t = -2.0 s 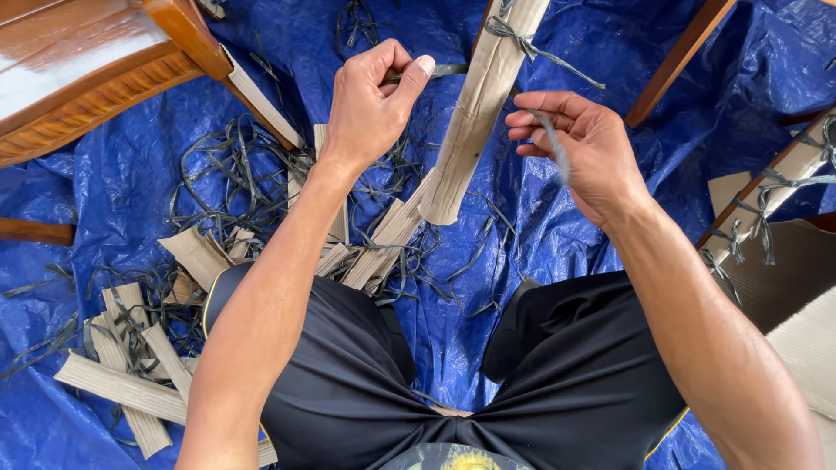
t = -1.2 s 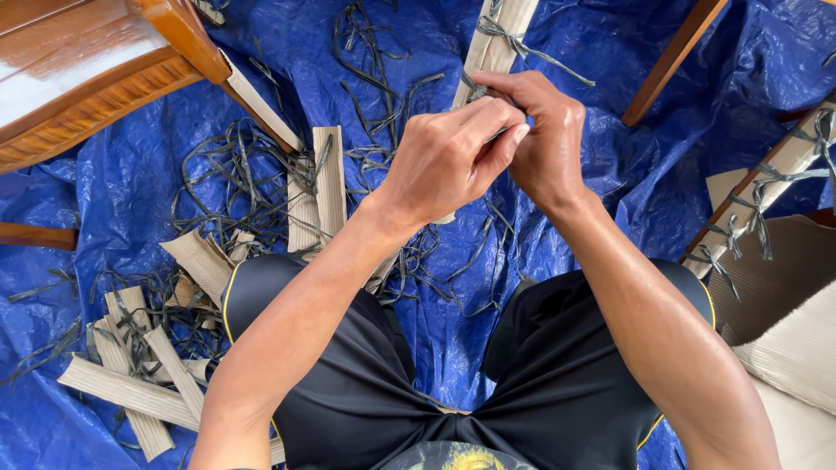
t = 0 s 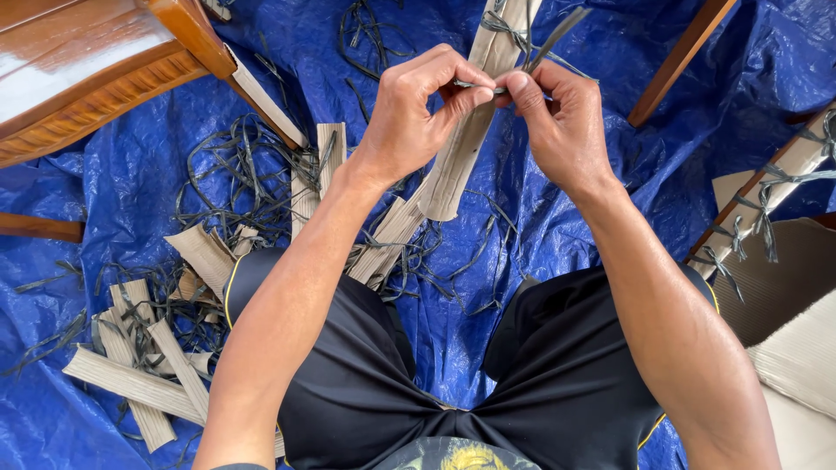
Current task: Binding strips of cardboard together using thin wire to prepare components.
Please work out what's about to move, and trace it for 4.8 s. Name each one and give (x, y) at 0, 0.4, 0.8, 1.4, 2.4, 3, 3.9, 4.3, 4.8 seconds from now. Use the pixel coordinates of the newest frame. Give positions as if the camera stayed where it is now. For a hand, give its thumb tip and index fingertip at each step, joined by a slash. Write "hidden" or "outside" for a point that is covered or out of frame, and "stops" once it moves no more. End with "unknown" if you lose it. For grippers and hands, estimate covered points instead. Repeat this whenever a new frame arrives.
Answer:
grey plastic tie string: (502, 90) (483, 101) (499, 103) (494, 86) (483, 87) (493, 83) (488, 88) (487, 105) (493, 95)
left hand: (492, 93)/(485, 84) (463, 82)/(477, 76) (486, 77)/(472, 91) (461, 71)/(469, 74) (498, 95)/(494, 81) (466, 82)/(465, 71) (473, 74)/(480, 62) (479, 96)/(479, 84) (483, 95)/(472, 87)
right hand: (510, 76)/(504, 95) (500, 91)/(495, 92) (503, 108)/(502, 93) (525, 95)/(538, 100) (505, 94)/(519, 74) (501, 87)/(504, 84) (489, 93)/(491, 89) (497, 105)/(496, 95) (498, 94)/(510, 79)

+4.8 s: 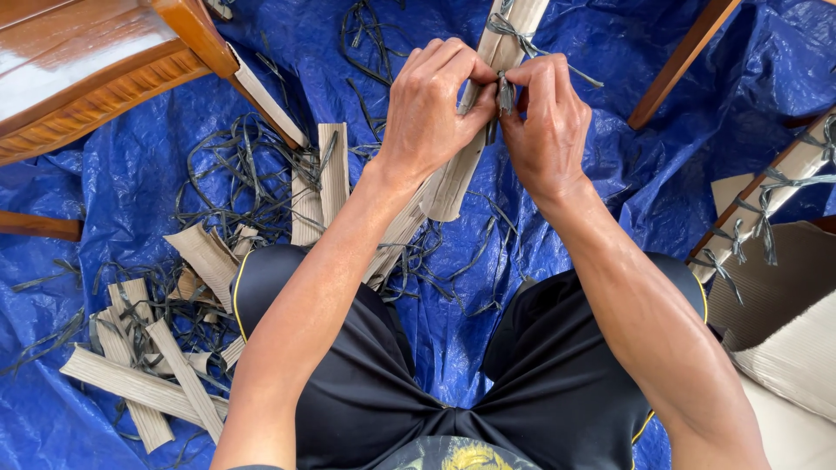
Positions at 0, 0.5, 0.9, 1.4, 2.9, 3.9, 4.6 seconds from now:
grey plastic tie string: (504, 91) (510, 93) (504, 83) (504, 81) (505, 63) stops
grey plastic tie string: (479, 249) (479, 249) (479, 249) (479, 249) (483, 248) (550, 115) (454, 87)
left hand: (491, 91)/(480, 83) (490, 79)/(498, 69) (479, 74)/(473, 71) (476, 63)/(470, 49) (473, 299)/(468, 271) (475, 162)/(472, 155) (459, 77)/(480, 95)
right hand: (505, 91)/(518, 77) (508, 89)/(520, 81) (525, 93)/(536, 100) (529, 96)/(542, 101) (583, 200)/(585, 188) (551, 127)/(539, 135) (498, 115)/(486, 110)

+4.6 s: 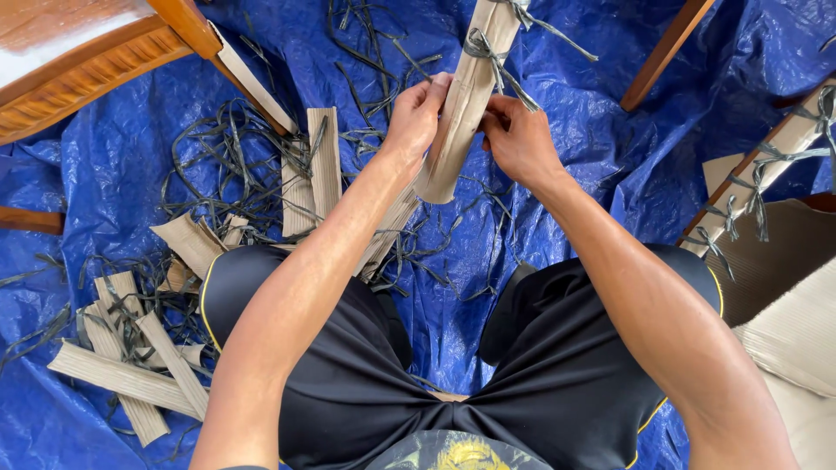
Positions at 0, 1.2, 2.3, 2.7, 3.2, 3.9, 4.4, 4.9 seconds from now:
grey plastic tie string: (438, 84) (495, 138) (458, 121) (451, 136) (471, 133) (469, 115) (474, 100) (484, 122)
left hand: (443, 73)/(465, 91) (438, 120)/(440, 106) (491, 157)/(495, 140) (428, 90)/(432, 76) (466, 141)/(458, 133) (431, 97)/(442, 105) (400, 41)/(418, 61) (483, 127)/(491, 110)
right hand: (485, 113)/(472, 107) (485, 128)/(483, 119) (475, 151)/(467, 142) (464, 149)/(451, 140) (488, 143)/(485, 129) (497, 129)/(511, 128) (524, 117)/(538, 123) (496, 122)/(510, 127)

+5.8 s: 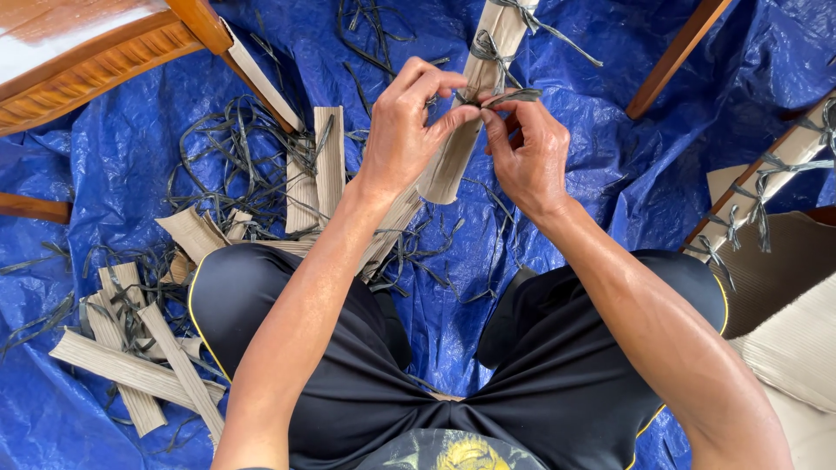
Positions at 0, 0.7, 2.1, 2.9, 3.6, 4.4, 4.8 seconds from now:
grey plastic tie string: (481, 102) (485, 120) (482, 94) (479, 100) (470, 98) (479, 91) (486, 97)
left hand: (475, 109)/(462, 82) (492, 115)/(478, 113) (471, 105)/(467, 97) (468, 103)/(467, 95) (466, 112)/(459, 103) (467, 115)/(461, 107) (458, 101)/(451, 99)
right hand: (485, 113)/(491, 107) (481, 114)/(478, 102) (489, 97)/(497, 91) (477, 115)/(484, 104) (479, 105)/(477, 103) (477, 102)/(486, 90) (505, 88)/(508, 98)

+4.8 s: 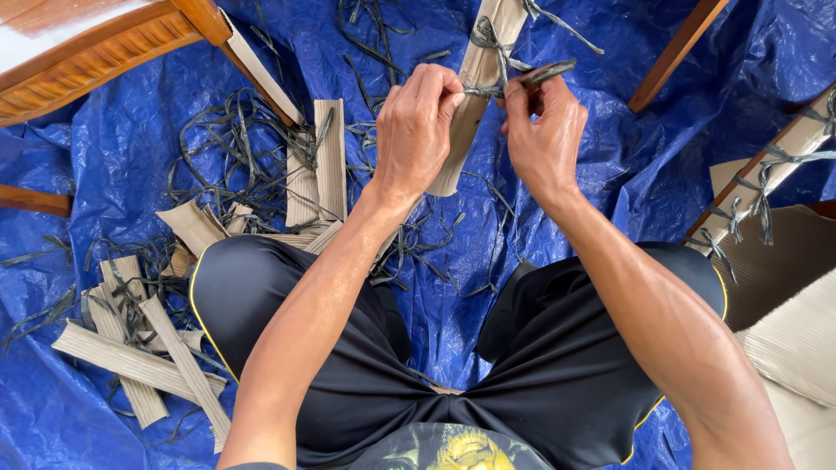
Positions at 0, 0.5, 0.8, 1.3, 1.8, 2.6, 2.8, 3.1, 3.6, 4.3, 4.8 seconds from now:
grey plastic tie string: (499, 195) (499, 195) (499, 195) (499, 195) (499, 195) (499, 195) (499, 195) (503, 198) (523, 152) (522, 124) (470, 137)
left hand: (460, 95)/(453, 93) (460, 102)/(458, 79) (453, 102)/(454, 92) (463, 102)/(461, 96) (450, 108)/(450, 83) (404, 264)/(403, 246) (406, 261)/(406, 242) (410, 258)/(409, 239) (400, 154)/(404, 139) (449, 112)/(453, 110) (446, 133)/(438, 131)
right hand: (507, 82)/(510, 92) (519, 73)/(517, 87) (524, 71)/(521, 88) (541, 71)/(536, 90) (542, 95)/(543, 106) (528, 196)/(535, 200) (513, 230)/(522, 229) (507, 241)/(514, 233) (530, 126)/(525, 116) (507, 131)/(511, 137) (504, 153)/(507, 148)

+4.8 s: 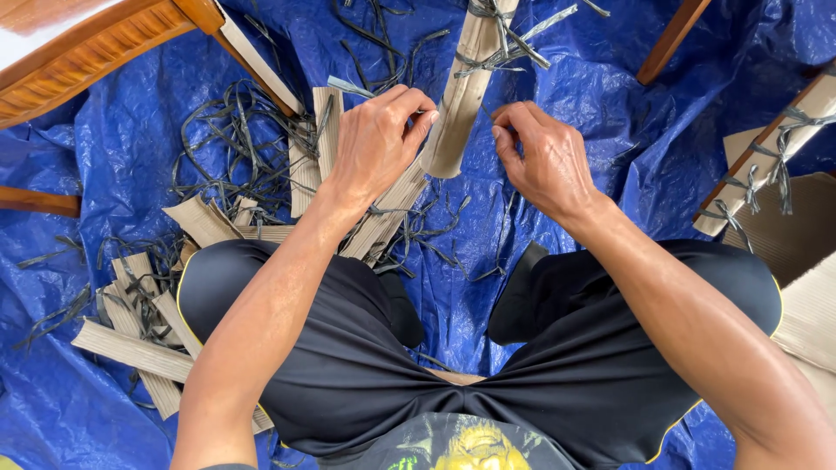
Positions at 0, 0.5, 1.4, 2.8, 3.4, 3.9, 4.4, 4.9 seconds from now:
grey plastic tie string: (438, 114) (435, 128) (439, 123) (458, 123) (467, 117) (466, 114) (475, 111) (464, 119)
left hand: (434, 112)/(427, 111) (444, 129)/(433, 129) (481, 150)/(468, 144) (462, 110)/(466, 112) (441, 100)/(444, 100) (418, 81)/(422, 86) (455, 110)/(453, 97) (454, 125)/(457, 107)
right hand: (496, 131)/(499, 126) (474, 145)/(486, 139) (468, 121)/(464, 110) (468, 127)/(475, 120) (487, 115)/(494, 121) (495, 120)/(502, 123) (495, 107)/(502, 113) (466, 113)/(476, 116)

